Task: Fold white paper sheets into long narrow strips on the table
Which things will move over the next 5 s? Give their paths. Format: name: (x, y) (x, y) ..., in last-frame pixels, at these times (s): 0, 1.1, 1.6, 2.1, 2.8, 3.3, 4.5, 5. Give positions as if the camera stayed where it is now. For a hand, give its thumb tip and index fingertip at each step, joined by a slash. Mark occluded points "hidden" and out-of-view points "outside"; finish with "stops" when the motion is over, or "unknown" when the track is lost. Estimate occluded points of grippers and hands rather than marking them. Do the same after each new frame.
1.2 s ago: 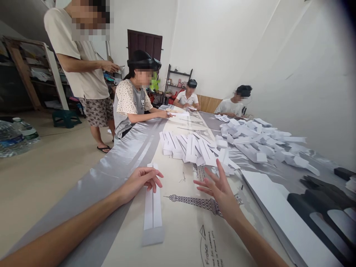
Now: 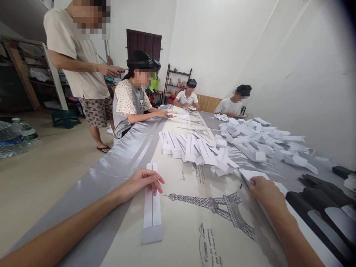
white paper sheet: (274, 204) (269, 201) (220, 181) (185, 220) (180, 209) (177, 207) (182, 213) (178, 212)
left hand: (162, 175)/(163, 185) (162, 177)/(163, 186) (162, 177)/(163, 187) (165, 180)/(163, 191) (157, 169)/(156, 171) (157, 166)/(155, 169) (165, 199)/(174, 189) (165, 190)/(168, 193)
right hand: (252, 184)/(250, 187) (252, 181)/(250, 184) (237, 174)/(238, 171) (185, 193)/(183, 195) (184, 201)/(179, 192) (184, 201)/(178, 194) (191, 199)/(182, 184) (178, 217)/(171, 193)

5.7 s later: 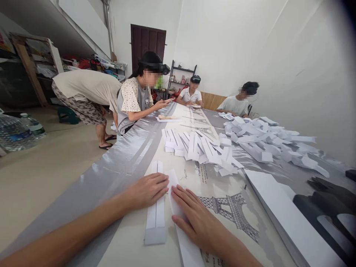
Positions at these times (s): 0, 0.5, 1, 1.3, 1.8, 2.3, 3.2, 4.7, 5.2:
white paper sheet: (180, 212) (180, 215) (180, 217) (181, 219) (180, 223) (181, 221) (183, 230) (181, 226) (183, 225)
left hand: (168, 189)/(171, 187) (168, 189)/(171, 187) (167, 189)/(172, 185) (168, 189)/(171, 186) (169, 193)/(169, 188) (172, 196)/(167, 188) (174, 193)/(179, 184) (173, 193)/(184, 185) (172, 193)/(184, 186)
right hand: (175, 218)/(170, 191) (176, 216)/(169, 191) (178, 213)/(169, 192) (179, 215)/(171, 193) (179, 217)/(170, 194) (180, 220)/(173, 196) (180, 223)/(171, 198) (189, 239)/(180, 213) unknown

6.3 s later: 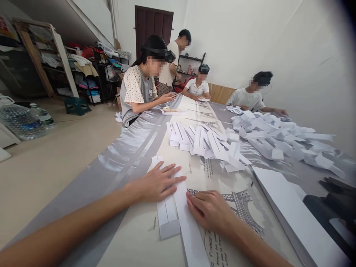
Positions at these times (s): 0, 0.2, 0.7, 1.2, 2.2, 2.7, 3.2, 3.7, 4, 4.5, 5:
white paper sheet: (186, 214) (187, 210) (194, 189) (199, 187) (200, 191) (200, 197) (197, 196) (203, 192) (194, 185) (192, 172) (194, 155)
left hand: (176, 188)/(187, 178) (177, 189)/(184, 174) (174, 184)/(178, 181) (173, 178)/(173, 183) (181, 191)/(184, 192) (181, 194)/(188, 194) (183, 198)/(181, 202) (176, 189)/(179, 193) (169, 178)/(171, 181) (159, 156)/(157, 159) (161, 154)/(162, 155)
right hand: (190, 197)/(192, 207) (190, 199)/(188, 198) (204, 192)/(194, 184) (209, 179)/(206, 184) (201, 189)/(195, 193) (198, 196)/(191, 202) (197, 198)/(191, 208) (201, 194)/(198, 202) (207, 188)/(205, 194) (226, 179)/(224, 185) (220, 170)/(212, 171)

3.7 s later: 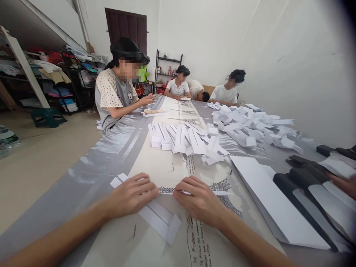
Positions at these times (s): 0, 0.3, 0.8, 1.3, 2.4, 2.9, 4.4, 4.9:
white paper sheet: (181, 191) (173, 185) (169, 172) (171, 155) (178, 197) (178, 207) (176, 214) (174, 214)
left hand: (154, 192)/(157, 196) (146, 182)/(149, 185) (134, 161)/(133, 164) (137, 159)/(138, 160) (160, 190)/(152, 201) (164, 200)/(168, 194) (159, 191)/(165, 178) (160, 191)/(165, 177)
right hand: (179, 193)/(177, 201) (185, 186)/(184, 192) (202, 174)/(201, 180) (196, 166)/(189, 168) (183, 195)/(176, 189) (178, 196)/(172, 198) (162, 206)/(159, 185) (167, 202)/(160, 187)

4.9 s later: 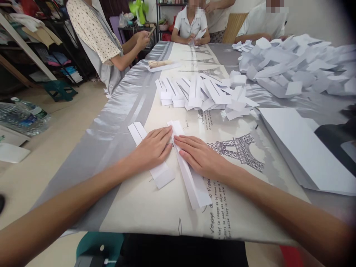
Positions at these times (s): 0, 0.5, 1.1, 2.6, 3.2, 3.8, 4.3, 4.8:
left hand: (173, 144)/(177, 132) (176, 147)/(176, 132) (174, 145)/(172, 135) (170, 144)/(168, 133) (173, 142)/(170, 131) stops
right hand: (181, 152)/(173, 141) (186, 148)/(175, 139) (184, 154)/(172, 142) (179, 165)/(171, 144) (182, 164)/(173, 141) (197, 190)/(180, 165) (210, 185)/(182, 179) (207, 185)/(183, 180)

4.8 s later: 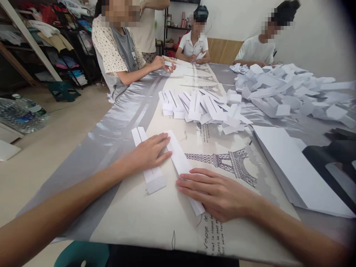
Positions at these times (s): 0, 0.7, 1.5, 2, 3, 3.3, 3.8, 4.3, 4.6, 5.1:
folded white paper strip with end flap: (148, 160) (148, 160) (148, 160) (148, 160) (148, 160) (148, 160) (148, 160) (142, 162) stops
left hand: (171, 152)/(171, 141) (179, 161)/(172, 139) (182, 163)/(172, 139) (184, 166)/(172, 139) (183, 162)/(172, 140) (185, 170)/(172, 139) (182, 170)/(174, 140) (173, 168)/(179, 144) (174, 169)/(179, 144) (171, 171)/(176, 147)
right hand: (202, 197)/(180, 191) (210, 195)/(186, 191) (205, 201)/(186, 199) (219, 227)/(195, 211) (183, 161)/(180, 162) (192, 176)/(197, 182) (207, 200)/(220, 208) (204, 194)/(219, 205) (203, 193)/(220, 203) (200, 192)/(217, 202)

